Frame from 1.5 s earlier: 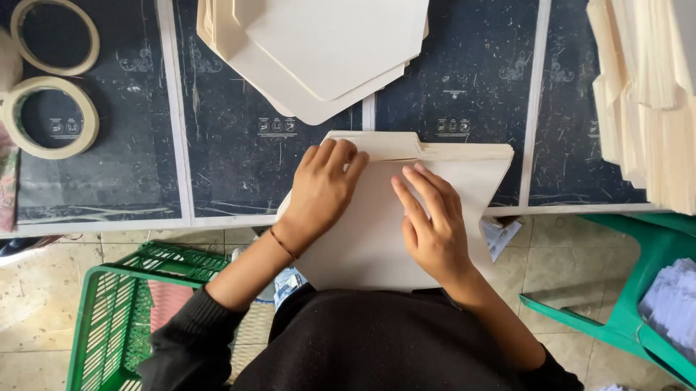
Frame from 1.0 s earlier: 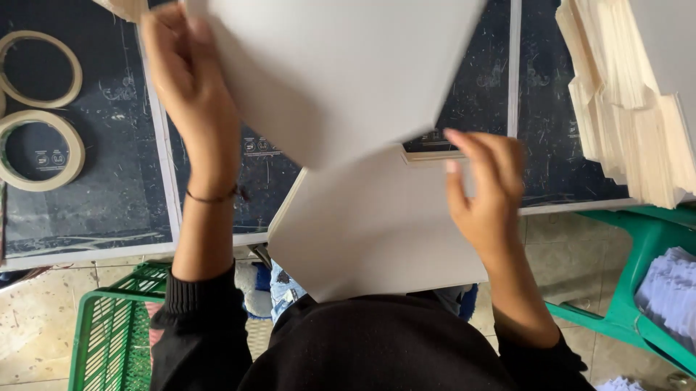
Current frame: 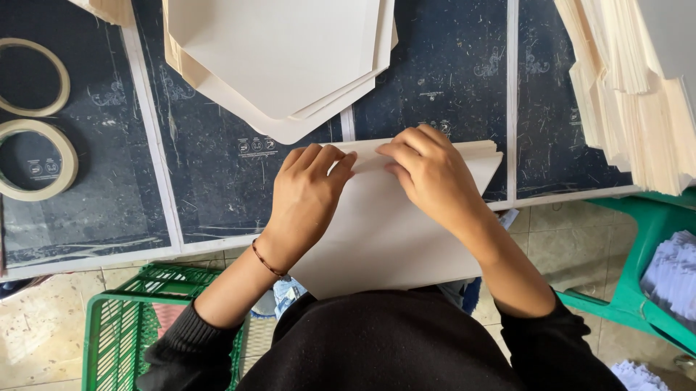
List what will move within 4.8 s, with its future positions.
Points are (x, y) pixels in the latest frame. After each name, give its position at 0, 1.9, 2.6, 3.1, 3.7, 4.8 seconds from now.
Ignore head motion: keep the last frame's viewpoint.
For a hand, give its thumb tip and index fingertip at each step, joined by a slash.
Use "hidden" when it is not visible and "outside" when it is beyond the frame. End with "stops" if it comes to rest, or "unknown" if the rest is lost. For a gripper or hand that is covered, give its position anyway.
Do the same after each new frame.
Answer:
cream die-cut envelope sheet: (378, 220) hidden (274, 52) (274, 52) (274, 52) hidden
cream die-cut envelope sheet: hidden (376, 221) (376, 216) (376, 222) (373, 232) (276, 42)
right hand: (389, 162)/(382, 153) (403, 161)/(393, 145) (389, 160)/(385, 154) (378, 163)/(380, 175) (380, 194)/(376, 175) (384, 163)/(380, 141)

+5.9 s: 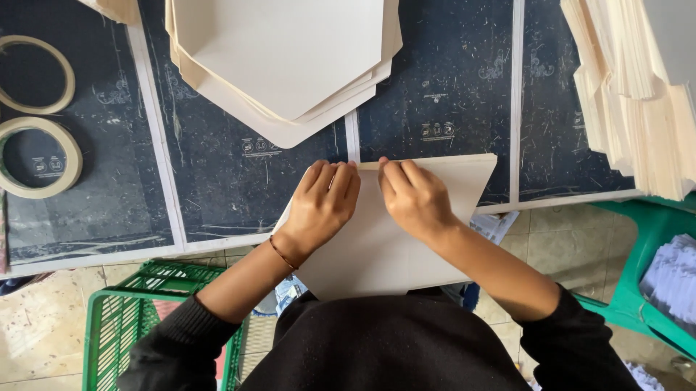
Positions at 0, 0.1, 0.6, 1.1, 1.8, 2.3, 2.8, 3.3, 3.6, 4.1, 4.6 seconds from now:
cream die-cut envelope sheet: (375, 228) (376, 228) (376, 233) (389, 73) hidden hidden hidden hidden hidden hidden hidden
thick stack of cream envelope sheets: (285, 65) (285, 65) (285, 65) (285, 65) outside outside (447, 121) (440, 155) (425, 166) (438, 151) (467, 138)
left hand: (347, 167)/(348, 174) (349, 172)/(349, 171) (358, 191)/(353, 172) (242, 82)/(246, 84) outside/(167, 6) outside (316, 169)/(292, 6) (326, 209)/outside (313, 219)/(145, 24) (324, 213)/(261, 14) (358, 212)/(270, 3)
right hand: (383, 165)/(388, 176) (381, 166)/(384, 170) (391, 192)/(383, 173) (483, 214)/(475, 195) (371, 95)/(400, 45) (409, 131)/(459, 59) (517, 157)/(614, 86) (505, 194)/(569, 93) (483, 174)/(537, 131) (482, 172)/(544, 71) (475, 215)/(670, 173)

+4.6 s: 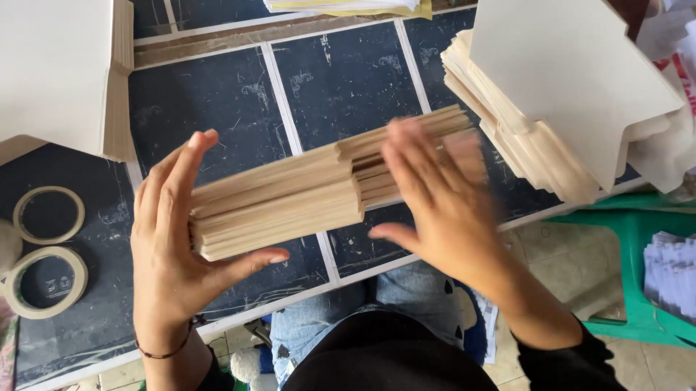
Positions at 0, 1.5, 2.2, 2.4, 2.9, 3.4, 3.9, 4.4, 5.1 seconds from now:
thick stack of cream envelope sheets: (343, 187) (352, 194) (363, 195) (366, 195) (359, 188) (349, 195) (342, 181) (337, 188) (337, 184)
left hand: (288, 251)/(199, 143) (266, 230)/(267, 191) (283, 243)/(243, 146) (275, 236)/(247, 149) (269, 229)/(266, 177) (359, 149)/(345, 149) (375, 125)/(366, 130) (353, 119)/(362, 118) (368, 131)/(359, 136)
right hand: (395, 241)/(470, 181) (368, 223)/(371, 125) (471, 238)/(535, 98) (423, 246)/(457, 115) (370, 220)/(388, 160) (364, 203)/(385, 157) (369, 202)/(383, 148) (371, 207)/(369, 135) (369, 198)/(396, 119)

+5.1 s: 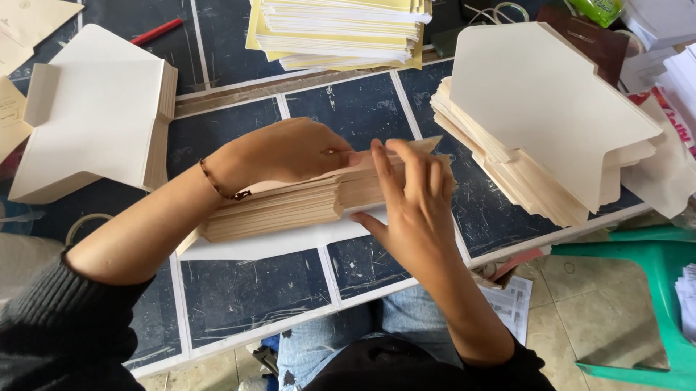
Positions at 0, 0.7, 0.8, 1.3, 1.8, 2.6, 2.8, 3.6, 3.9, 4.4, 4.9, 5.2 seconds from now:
thick stack of cream envelope sheets: (326, 201) (336, 206) (344, 208) (340, 205) (309, 207) (342, 233) (338, 230) (332, 227) (345, 220) stops
left hand: (354, 158)/(350, 165) (249, 258)/(210, 190) (259, 259)/(220, 185) (259, 236)/(221, 191) (245, 211)/(206, 190) (337, 265)/(338, 252) (335, 265)/(337, 256) (331, 268)/(333, 260) (297, 257)/(279, 235) (346, 262)/(327, 224) (353, 263)/(356, 237) (350, 266)/(352, 237)
right hand: (360, 217)/(375, 148) (421, 212)/(479, 161) (420, 220)/(435, 159) (375, 231)/(381, 190) (390, 213)/(398, 193) (398, 223)/(408, 211) (399, 224)/(406, 213) (339, 223)/(334, 191) (297, 251)/(297, 211) (325, 229)/(313, 211) (401, 227)/(409, 206) (400, 227)/(407, 211)

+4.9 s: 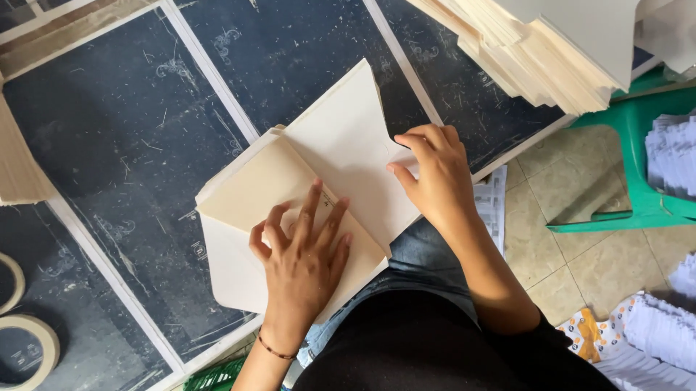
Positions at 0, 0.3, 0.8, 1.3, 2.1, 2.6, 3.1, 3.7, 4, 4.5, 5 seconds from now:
thick stack of cream envelope sheets: (326, 185) (326, 185) (326, 185) (326, 185) (326, 185) (325, 193) (324, 202) (320, 195) (316, 194) (326, 187) (313, 196)
thin bunch of creased envelope sheets: (294, 223) (287, 221) (305, 208) (286, 222) (305, 210) (311, 173) (210, 35) stops
left hand: (347, 232)/(344, 200) (344, 237)/(339, 201) (339, 239)/(332, 200) (301, 247)/(296, 222) (258, 271)/(265, 229) (232, 293)/(242, 264) (301, 229)/(298, 209) (310, 229)/(302, 205) (308, 227)/(301, 207) (254, 205)/(257, 180) (328, 222)/(341, 182)
right hand: (392, 166)/(398, 139) (392, 168)/(399, 146) (377, 165)/(359, 168) (294, 229)/(272, 189) (419, 329)/(379, 216) (399, 209)/(383, 153) (384, 127)/(388, 86) (391, 159)/(402, 136) (402, 152)/(389, 154) (309, 220)/(279, 177) (377, 176)/(364, 165)

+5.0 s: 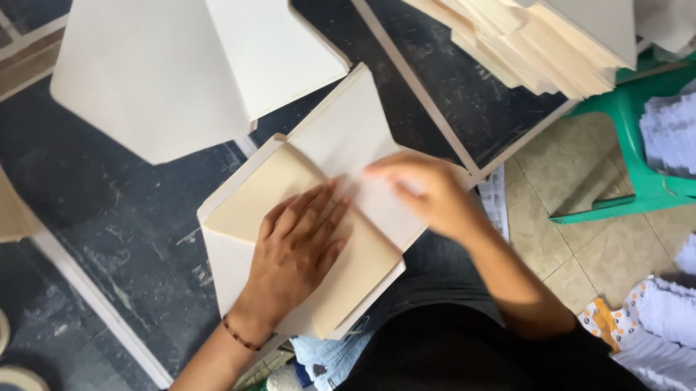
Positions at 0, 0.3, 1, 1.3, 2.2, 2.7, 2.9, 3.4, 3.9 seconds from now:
thick stack of cream envelope sheets: (321, 212) (330, 197) (321, 207) (314, 210) (316, 202) (327, 207) (328, 205) (310, 215) (309, 217)
left hand: (339, 238)/(349, 194) (352, 236)/(358, 193) (343, 237)/(346, 196) (330, 247)/(330, 210) (329, 259)/(301, 233) (207, 228)/(217, 193) (233, 234)/(228, 191) (334, 250)/(331, 205) (331, 244)/(324, 204)
right hand: (386, 184)/(370, 174) (659, 110)/(691, 86) (390, 162)/(403, 136) (389, 161)/(398, 148) (350, 188)/(326, 165) (292, 250)/(274, 209) (300, 244)/(280, 203) (387, 166)/(396, 141) (385, 162)/(398, 146)

